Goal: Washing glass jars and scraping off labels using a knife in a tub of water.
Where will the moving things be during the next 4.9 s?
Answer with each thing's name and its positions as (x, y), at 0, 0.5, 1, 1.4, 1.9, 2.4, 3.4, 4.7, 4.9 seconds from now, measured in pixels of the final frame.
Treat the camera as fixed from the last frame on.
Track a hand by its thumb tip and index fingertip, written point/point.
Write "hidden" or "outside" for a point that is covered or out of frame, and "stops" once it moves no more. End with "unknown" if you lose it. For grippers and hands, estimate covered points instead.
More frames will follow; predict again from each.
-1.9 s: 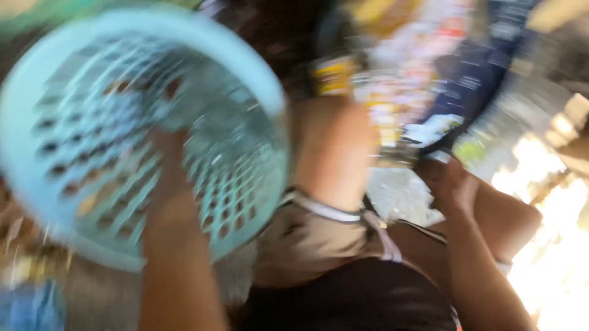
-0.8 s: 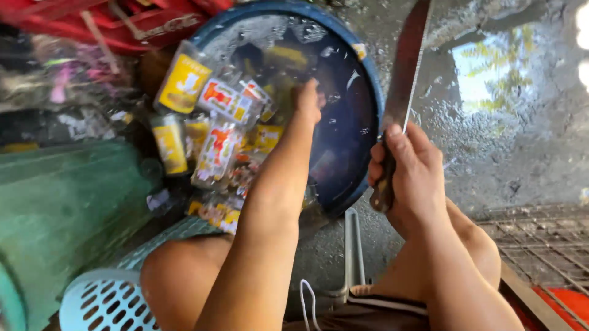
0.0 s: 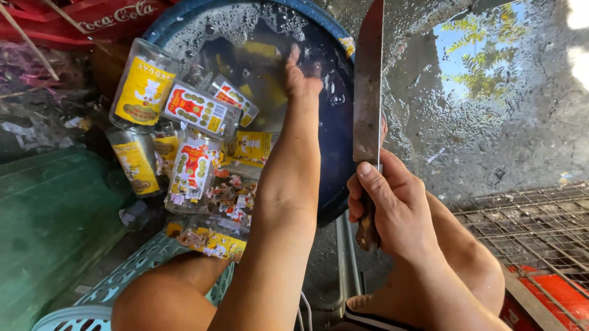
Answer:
large knife with a dark handle: (368, 120) (354, 121) (357, 131) (304, 203) (212, 291) (209, 292) (215, 283) (181, 307) outside
glass jar with a yellow label: (261, 52) (261, 52) (276, 115) (211, 230) outside outside outside outside outside
left hand: (300, 59)/(298, 45) (272, 30)/(279, 31) (301, 114)/(275, 123) (221, 233)/(171, 186) outside/(82, 308) outside/(120, 306) outside/(100, 321) outside outside/(102, 330)
right hand: (364, 166)/(355, 171) (350, 167)/(343, 177) (348, 159)/(341, 161) (309, 213)/(306, 220) (228, 300)/(244, 314) (213, 318)/(221, 287) (230, 300)/(221, 278) outside/(205, 309) outside/(175, 328)

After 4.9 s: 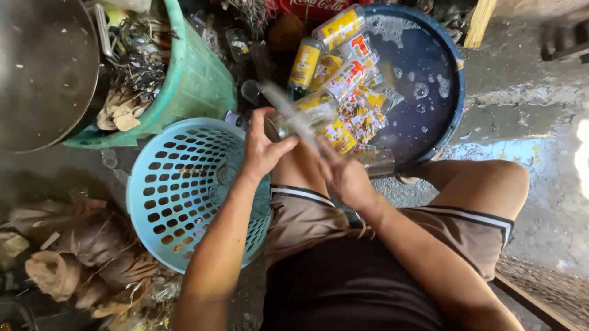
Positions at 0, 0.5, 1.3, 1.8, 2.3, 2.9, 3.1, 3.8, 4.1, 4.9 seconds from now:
large knife with a dark handle: (306, 133) (298, 136) (300, 112) (308, 115) (311, 105) (420, 133) (414, 139) (416, 87) (381, 105) (309, 118)
glass jar with a yellow label: (302, 115) (306, 121) (309, 123) (303, 118) (309, 116) (409, 74) (406, 70) (387, 60) (354, 75) (302, 128)
left hand: (299, 140)/(274, 110) (300, 148)/(283, 110) (303, 148)/(287, 117) (299, 144)/(277, 111) (305, 144)/(285, 108) (394, 90)/(405, 59) (395, 78)/(409, 59) (376, 79)/(369, 44) (346, 98)/(333, 59) (296, 155)/(278, 122)
right hand: (315, 163)/(313, 137) (316, 169)/(311, 145) (313, 155)/(324, 168) (319, 152)/(320, 141) (321, 159)/(332, 158) (413, 137)/(404, 141) (411, 138)/(401, 140) (406, 115)/(408, 104) (373, 126)/(378, 110) (321, 157)/(325, 143)

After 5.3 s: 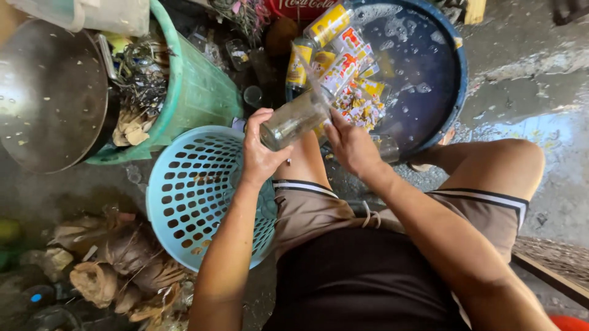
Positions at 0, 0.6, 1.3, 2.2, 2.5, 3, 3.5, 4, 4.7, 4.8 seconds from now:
large knife with a dark handle: (320, 99) (296, 136) (327, 124) (335, 122) (327, 121) (288, 143) (347, 116) (388, 108) (403, 100) (418, 85)
glass jar with a yellow label: (294, 120) (283, 109) (287, 118) (283, 119) (282, 116) (289, 114) (313, 101) (356, 72) (291, 87) (280, 89)
left hand: (292, 145)/(271, 114) (282, 133)/(255, 109) (251, 105)/(256, 115) (251, 110)/(271, 133) (249, 109)/(255, 117) (290, 141)/(268, 109) (310, 122)/(291, 98) (352, 90)/(339, 63) (344, 86)/(338, 72) (336, 74)/(329, 60)
right hand: (325, 127)/(326, 112) (310, 160)/(308, 139) (330, 139)/(328, 155) (336, 138)/(335, 126) (337, 137)/(339, 154) (304, 168)/(300, 149) (344, 134)/(344, 123) (392, 117)/(390, 113) (397, 120)/(398, 114) (415, 93)/(411, 105)

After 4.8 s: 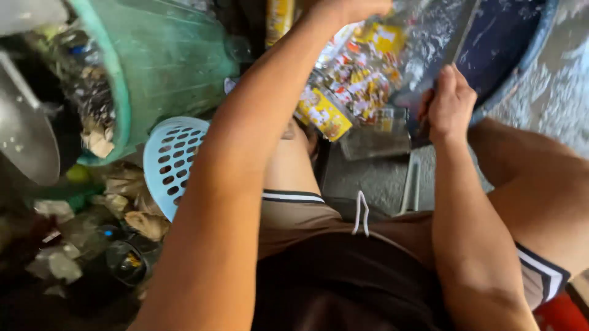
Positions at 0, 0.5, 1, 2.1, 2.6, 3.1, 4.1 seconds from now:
large knife with a dark handle: (455, 55) hidden hidden hidden (309, 193) (330, 185) outside
glass jar with a yellow label: (232, 101) (156, 134) (200, 181) (227, 151) (223, 153) (223, 146) hidden
left hand: (326, 45)/(315, 23) (161, 159)/(125, 143) (212, 177)/(196, 179) (232, 146)/(228, 152) (237, 155)/(211, 160) (228, 163)/(205, 169) (451, 57)/(446, 41)
right hand: (448, 68)/(438, 87) (457, 93)/(458, 106) (445, 127)/(439, 138) (456, 123)/(460, 133) (319, 238)/(322, 228) (338, 233)/(327, 198) outside

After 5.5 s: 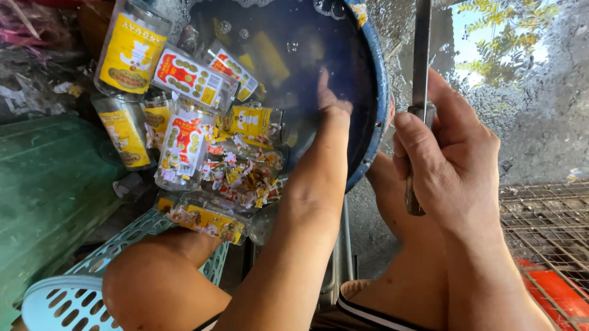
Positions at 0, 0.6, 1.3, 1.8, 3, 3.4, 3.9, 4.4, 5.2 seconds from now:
large knife with a dark handle: (420, 83) (415, 99) (409, 110) (413, 119) (353, 144) (205, 270) outside (180, 306) (124, 330)
glass jar with a yellow label: hidden (307, 60) (286, 85) (304, 94) (231, 134) (125, 276) (113, 308) (113, 325) (116, 317)
left hand: (324, 68)/(340, 60) (320, 79)/(288, 85) (285, 109)/(246, 73) (302, 116)/(270, 83) (232, 159)/(188, 116) (131, 297)/(70, 275) (134, 327)/(66, 305) outside outside/(79, 320)
right hand: (401, 113)/(404, 67) (400, 117)/(396, 79) (397, 122)/(393, 140) (404, 122)/(399, 141) (346, 153)/(348, 134) (225, 283)/(230, 295) outside/(179, 328) (185, 320)/(170, 298) outside/(155, 327)

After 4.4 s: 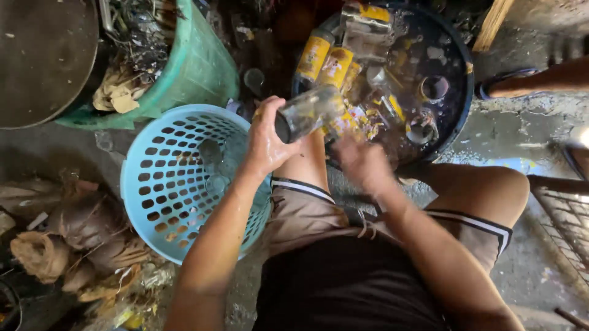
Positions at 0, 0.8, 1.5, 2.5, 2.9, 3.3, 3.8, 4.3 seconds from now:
large knife with a dark handle: (341, 133) (305, 124) (357, 127) (304, 113) (352, 112) (302, 116) (343, 118) (346, 122)
left hand: (299, 140)/(284, 99) (300, 140)/(282, 104) (294, 144)/(278, 106) (292, 135)/(278, 103) (298, 140)/(283, 101) (295, 123)/(276, 99) (294, 128)/(276, 108) (296, 152)/(286, 89)
right hand: (336, 146)/(335, 127) (317, 166)/(315, 140) (357, 144)/(352, 137) (320, 159)/(320, 136) (347, 125)/(347, 115) (315, 155)/(311, 130) (341, 145)/(342, 120) (352, 142)/(346, 151)

